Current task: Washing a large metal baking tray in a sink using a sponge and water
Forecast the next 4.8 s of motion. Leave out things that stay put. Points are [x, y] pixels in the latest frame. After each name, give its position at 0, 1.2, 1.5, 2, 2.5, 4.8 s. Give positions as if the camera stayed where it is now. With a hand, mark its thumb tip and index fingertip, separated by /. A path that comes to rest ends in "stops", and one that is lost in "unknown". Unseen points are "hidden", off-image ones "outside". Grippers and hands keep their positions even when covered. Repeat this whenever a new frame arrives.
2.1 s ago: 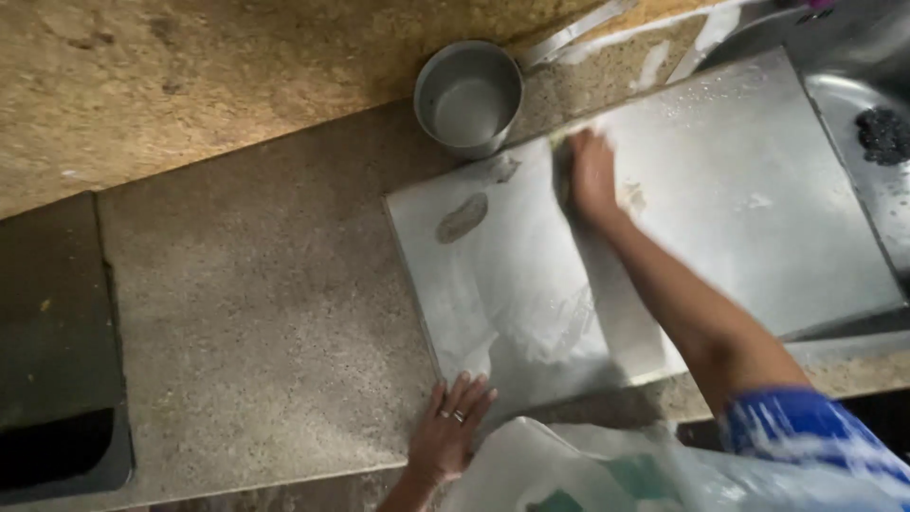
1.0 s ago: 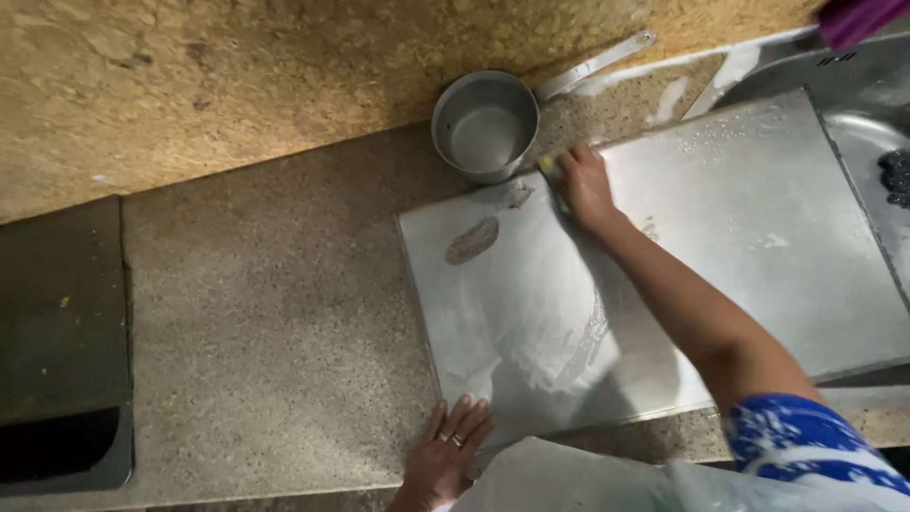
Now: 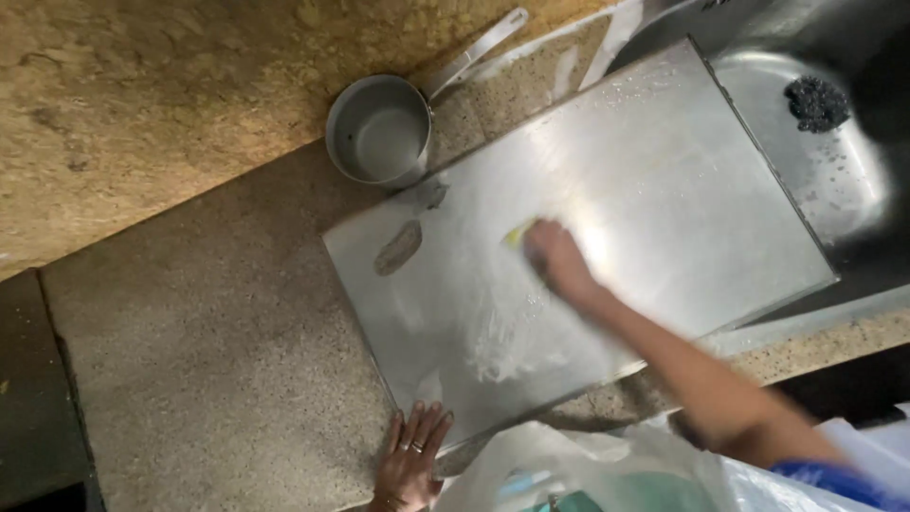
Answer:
yellow and green sponge: [523, 239] [555, 218] [599, 233] [554, 200] [620, 294] [543, 226]
left hand: [452, 484]/[449, 421] [441, 482]/[447, 421] [444, 477]/[451, 423] [447, 480]/[437, 417] [558, 327]/[518, 297] [697, 315]/[631, 271]
right hand: [536, 241]/[539, 244] [557, 224]/[558, 232] [592, 241]/[593, 243] [565, 224]/[559, 210] [641, 321]/[630, 296] [570, 214]/[551, 202]

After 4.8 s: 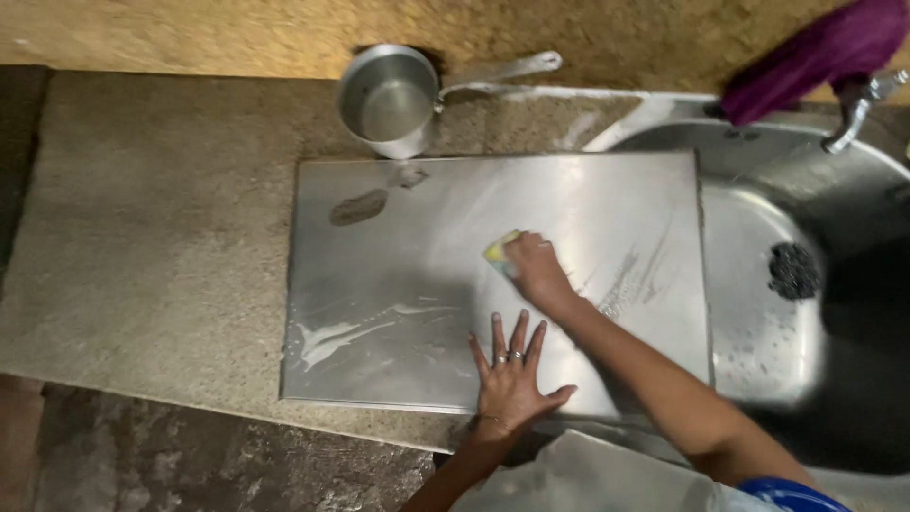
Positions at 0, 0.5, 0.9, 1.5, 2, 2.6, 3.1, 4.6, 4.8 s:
large metal baking tray: [498, 282] [501, 276] [518, 303] [518, 318] [522, 328] [529, 312] [525, 299] [518, 306] [514, 302]
yellow and green sponge: [502, 252] [421, 176] [653, 149] [557, 175] [625, 214] [714, 266] [720, 274] [721, 328] [726, 231]
left hand: [577, 389]/[541, 322] [577, 390]/[541, 333] [595, 406]/[561, 340] [439, 370]/[401, 329] [442, 370]/[404, 329] [536, 368]/[512, 315] [582, 373]/[572, 316] [695, 445]/[742, 459] [712, 461]/[743, 462]
right hand: [530, 254]/[519, 235] [446, 183]/[440, 163] [655, 147]/[664, 144] [565, 195]/[571, 169] [659, 169]/[679, 156] [702, 281]/[735, 257] [709, 265]/[708, 261] [738, 299]/[715, 293] [721, 217]/[712, 223]

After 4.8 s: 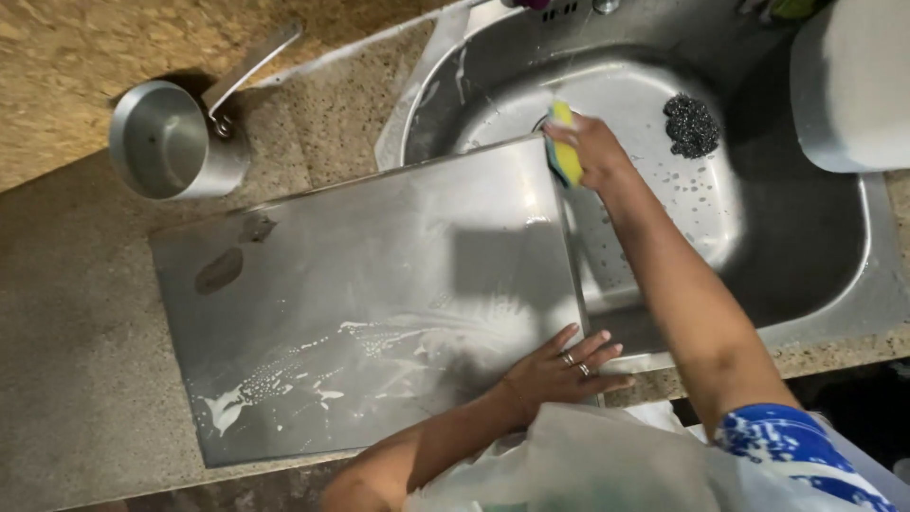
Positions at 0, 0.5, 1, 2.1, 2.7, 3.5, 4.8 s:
large metal baking tray: [377, 306] [367, 317] [370, 319] [347, 269] [334, 256] stops
yellow and green sponge: [562, 144] [541, 161] [535, 166] [603, 281] [579, 244] [554, 200] [471, 96]
left hand: [616, 383]/[633, 381] [612, 385]/[626, 376] [607, 381]/[627, 376] [496, 326]/[473, 272] [489, 332]/[474, 270] [484, 332]/[475, 269] [482, 327]/[484, 277]
right hand: [545, 135]/[551, 139] [516, 147]/[543, 141] [510, 157]/[523, 163] [584, 257]/[595, 237] [568, 241]/[580, 219] [548, 211]/[577, 193] [455, 85]/[462, 89]

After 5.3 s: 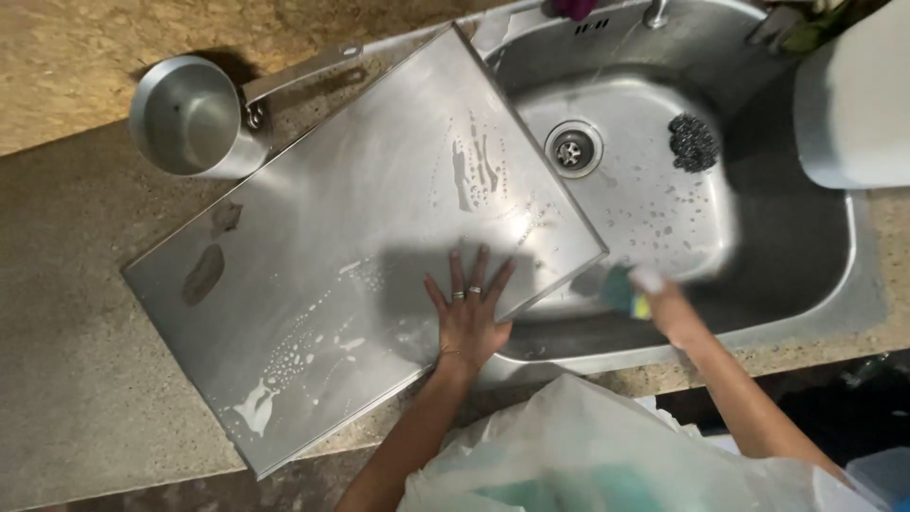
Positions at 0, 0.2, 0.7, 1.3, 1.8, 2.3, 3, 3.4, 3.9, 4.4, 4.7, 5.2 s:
large metal baking tray: [367, 253] [357, 256] [357, 255] [370, 260] [333, 313] [260, 328] [275, 308] [285, 311] [304, 362] [324, 332] [310, 325] [324, 325]
yellow and green sponge: [627, 292] [584, 195] [464, 83] [555, 265] [302, 434] [307, 314] [199, 312] [184, 320] [361, 402] [275, 333] [354, 211] [334, 259]
left hand: [504, 319]/[517, 262] [506, 322]/[516, 265] [510, 322]/[516, 263] [328, 367]/[306, 336] [243, 425]/[232, 391] [251, 478]/[261, 475] [274, 450]/[288, 448] [273, 468]/[294, 474] [245, 452]/[245, 436] [246, 448]/[254, 405] [243, 452]/[237, 399] [249, 439]/[243, 384]
right hand: [635, 286]/[638, 267] [601, 217]/[622, 190] [484, 103]/[473, 79] [568, 284]/[547, 267] [316, 449]/[301, 433] [309, 319]/[319, 307] [229, 330]/[215, 313] [205, 350]/[196, 325] [369, 426]/[365, 404] [285, 358]/[279, 331] [359, 237]/[351, 217] [349, 280]/[339, 258]

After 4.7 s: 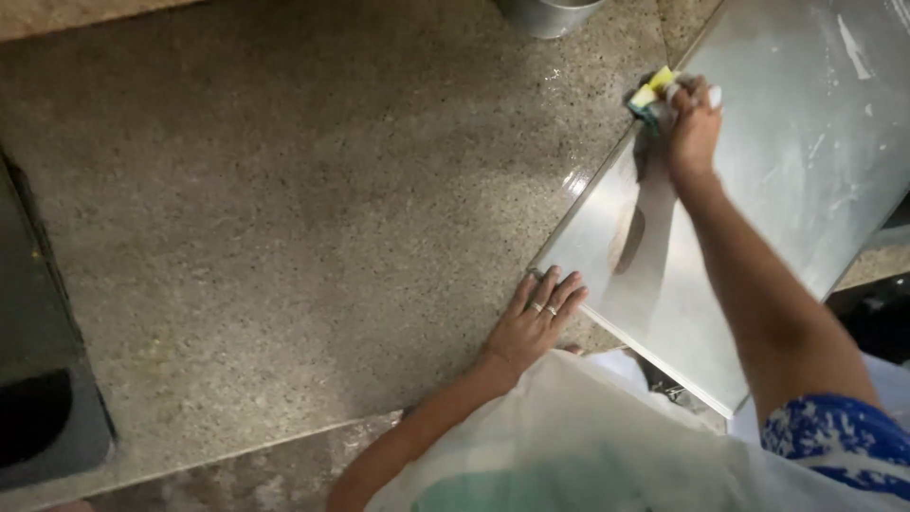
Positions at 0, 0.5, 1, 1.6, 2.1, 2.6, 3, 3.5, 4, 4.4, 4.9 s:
large metal baking tray: [768, 178] [787, 176] [777, 179] [786, 174] [751, 181] [740, 189] [742, 194] [746, 197] [764, 194] [791, 187] [775, 246]
yellow and green sponge: [654, 95] [619, 152] [641, 135] [667, 110] [607, 165] [557, 223] [537, 244] [545, 236] [571, 200] [629, 205] [684, 290]
left hand: [583, 353]/[586, 292] [591, 338]/[595, 274] [597, 332]/[596, 269] [597, 329]/[596, 269] [597, 323]/[600, 262] [597, 321]/[594, 270] [595, 320]/[587, 272] [592, 320]/[596, 266] [594, 318]/[601, 266] [593, 325]/[599, 268] [600, 381]/[638, 343]
right hand: [646, 128]/[651, 103] [633, 176]/[635, 149] [629, 170]/[638, 152] [663, 135]/[668, 125] [612, 189]/[620, 180] [580, 244]/[576, 221] [557, 263]/[554, 244] [575, 247]/[569, 222] [593, 216]/[597, 196] [645, 233]/[653, 200] [687, 317]/[690, 289]

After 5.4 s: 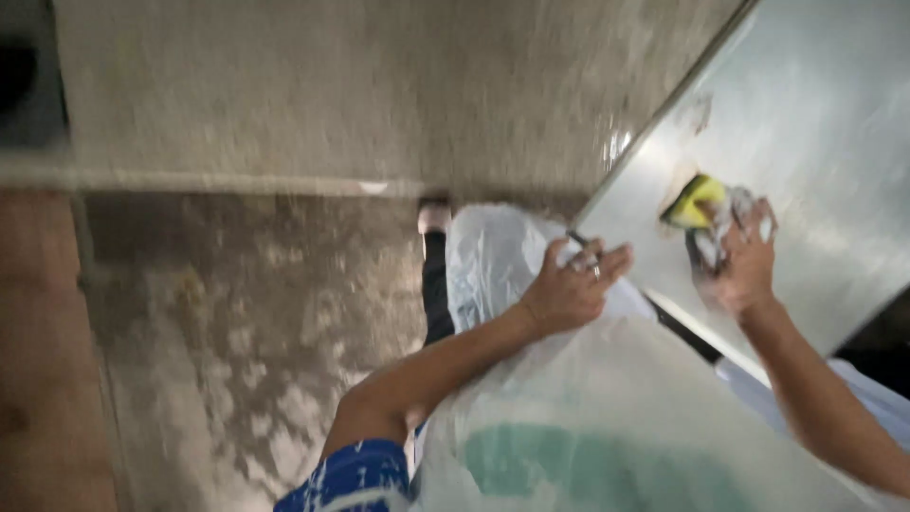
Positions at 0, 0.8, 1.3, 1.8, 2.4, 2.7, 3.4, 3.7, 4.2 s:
large metal baking tray: [796, 142] [790, 197] [806, 191] [831, 190] [868, 147] outside [854, 92] [854, 83] [867, 84]
yellow and green sponge: [697, 203] [565, 296] [572, 258] [720, 86] [736, 103] [637, 153] [697, 25] [686, 24] [694, 27]
left hand: [596, 283]/[628, 262] [630, 285]/[621, 297] [621, 277]/[615, 278] [616, 298]/[590, 316] [547, 198]/[539, 178] [616, 201]/[612, 121] [585, 229]/[616, 126] [591, 225]/[622, 122] [598, 222]/[626, 117]
right hand: [687, 237]/[698, 206] [580, 300]/[572, 283] [600, 256]/[591, 243] [715, 113]/[727, 104] [726, 130]/[747, 96] [632, 179]/[638, 164] [674, 72]/[693, 50] [680, 62]/[691, 43] [678, 54]/[691, 43]

